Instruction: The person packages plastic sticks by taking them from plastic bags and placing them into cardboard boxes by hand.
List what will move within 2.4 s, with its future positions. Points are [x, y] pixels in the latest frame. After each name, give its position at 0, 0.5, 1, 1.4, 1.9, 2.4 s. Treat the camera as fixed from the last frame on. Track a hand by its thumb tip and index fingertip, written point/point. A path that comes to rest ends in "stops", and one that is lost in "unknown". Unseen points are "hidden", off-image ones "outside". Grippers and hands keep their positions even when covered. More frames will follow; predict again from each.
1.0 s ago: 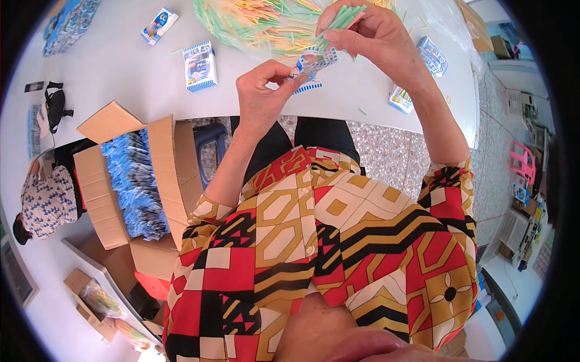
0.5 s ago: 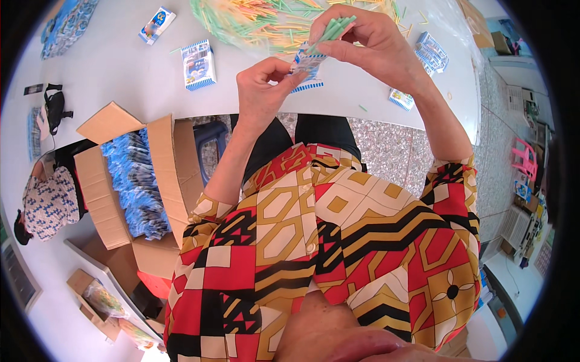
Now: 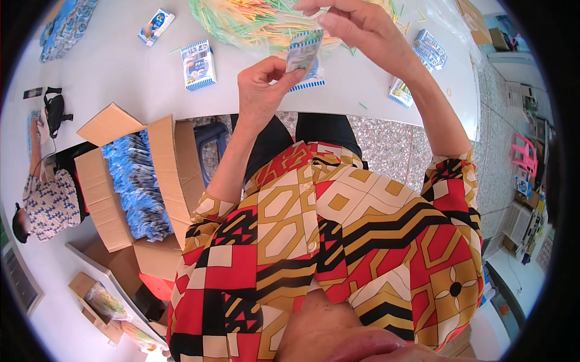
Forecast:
small clear packet with blue striped edges: [304, 52] [324, 52] [397, 88] [394, 93] [391, 91] [389, 90]
left hand: [301, 74]/[295, 75] [302, 70]/[304, 64] [300, 74]/[304, 67] [357, 96]/[354, 77] [386, 93]/[379, 61] [386, 90]/[381, 55]
right hand: [321, 29]/[305, 11] [343, 52]/[335, 47] [407, 86]/[401, 83] [409, 85]/[407, 85] [426, 72]/[432, 68] [416, 59]/[416, 55]

